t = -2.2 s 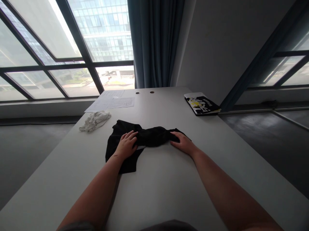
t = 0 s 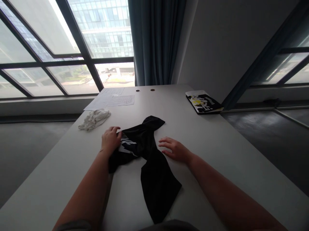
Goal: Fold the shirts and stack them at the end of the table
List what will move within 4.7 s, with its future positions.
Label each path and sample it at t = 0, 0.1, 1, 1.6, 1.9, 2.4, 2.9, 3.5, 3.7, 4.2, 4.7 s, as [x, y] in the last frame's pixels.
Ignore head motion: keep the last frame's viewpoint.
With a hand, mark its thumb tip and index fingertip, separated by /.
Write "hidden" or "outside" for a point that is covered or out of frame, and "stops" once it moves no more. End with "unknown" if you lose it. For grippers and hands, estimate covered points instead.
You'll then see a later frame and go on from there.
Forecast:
black Nike T-shirt: [144, 145] [145, 145] [146, 137] [147, 138] [161, 149] [162, 155] [155, 156] [149, 156] stops
left hand: [121, 132]/[120, 129] [130, 135]/[132, 131] [131, 139]/[130, 132] [136, 143]/[135, 138] [152, 159]/[148, 159] [155, 150]/[157, 147] [140, 137]/[137, 129] [125, 133]/[121, 132] [121, 135]/[117, 135] [95, 143]/[95, 141] [118, 143]/[114, 147]
right hand: [162, 151]/[158, 147] [158, 162]/[152, 153] [190, 128]/[186, 124] [171, 137]/[171, 134] [178, 132]/[177, 130] [163, 135]/[164, 129] [158, 134]/[160, 127] [168, 128]/[165, 126] [169, 129]/[170, 124] stops

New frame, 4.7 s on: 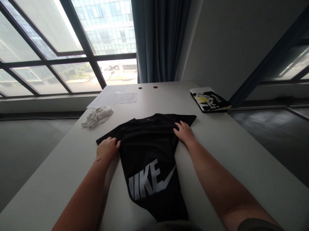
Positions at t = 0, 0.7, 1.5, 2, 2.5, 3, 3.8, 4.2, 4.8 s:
black Nike T-shirt: [149, 154] [150, 151] [145, 148] [145, 148] [145, 148] [145, 148] [144, 148] [144, 148] [144, 144]
left hand: [120, 141]/[116, 145] [141, 123]/[136, 117] [138, 119]/[135, 114] unknown
right hand: [174, 128]/[176, 123] [187, 123]/[188, 119] [190, 114]/[193, 112] [190, 118]/[190, 113] [184, 120]/[185, 115] [184, 120]/[184, 115] [176, 124]/[180, 117] [181, 122]/[188, 117] [172, 122]/[176, 116]

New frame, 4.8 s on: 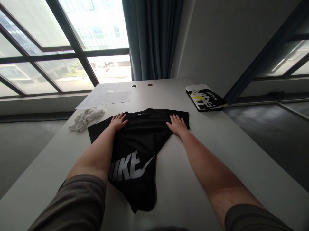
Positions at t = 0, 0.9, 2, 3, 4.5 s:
black Nike T-shirt: [138, 146] [142, 144] [141, 136] [144, 140] [147, 152]
left hand: [128, 120]/[126, 114] [120, 138]/[118, 130] [140, 169]/[142, 166] [112, 155]/[120, 157] [113, 159]/[111, 169]
right hand: [167, 122]/[170, 116] [176, 121]/[182, 116] [162, 148]/[158, 144] [193, 139]/[191, 136] [195, 172]/[194, 175]

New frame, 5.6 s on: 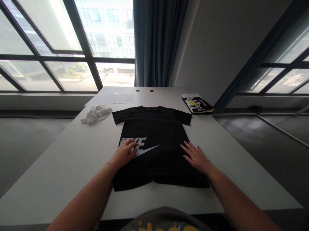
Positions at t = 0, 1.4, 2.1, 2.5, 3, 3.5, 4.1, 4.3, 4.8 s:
left hand: [136, 150]/[138, 147] [142, 184]/[150, 168] [119, 183]/[114, 192] [164, 156]/[165, 146] [164, 162]/[165, 150] [139, 121]/[135, 117] [136, 120]/[133, 116] [127, 123]/[123, 118] [117, 125]/[115, 121]
right hand: [185, 155]/[181, 146] [174, 176]/[169, 163] [177, 172]/[171, 160] [169, 144]/[167, 135] [171, 147]/[170, 137] [164, 123]/[165, 117] unknown

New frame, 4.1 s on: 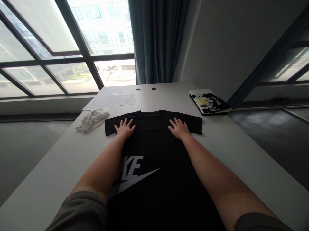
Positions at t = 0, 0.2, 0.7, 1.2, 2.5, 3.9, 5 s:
left hand: [136, 125]/[132, 119] [125, 128]/[121, 122] [114, 131]/[112, 126] [114, 130]/[112, 125] [138, 116]/[132, 113] [141, 120]/[138, 121] unknown

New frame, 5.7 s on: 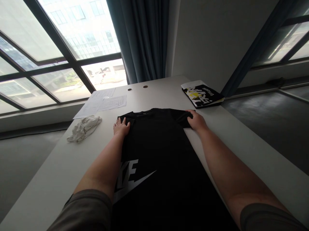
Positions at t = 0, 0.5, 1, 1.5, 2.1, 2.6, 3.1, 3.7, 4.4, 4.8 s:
right hand: [189, 117]/[187, 111] [166, 129]/[161, 120] [163, 134]/[160, 126] [173, 116]/[171, 112] [168, 115]/[169, 108] [166, 126]/[165, 119] [160, 133]/[156, 125] [164, 122]/[164, 117] [165, 114]/[167, 108] [165, 113]/[167, 107]

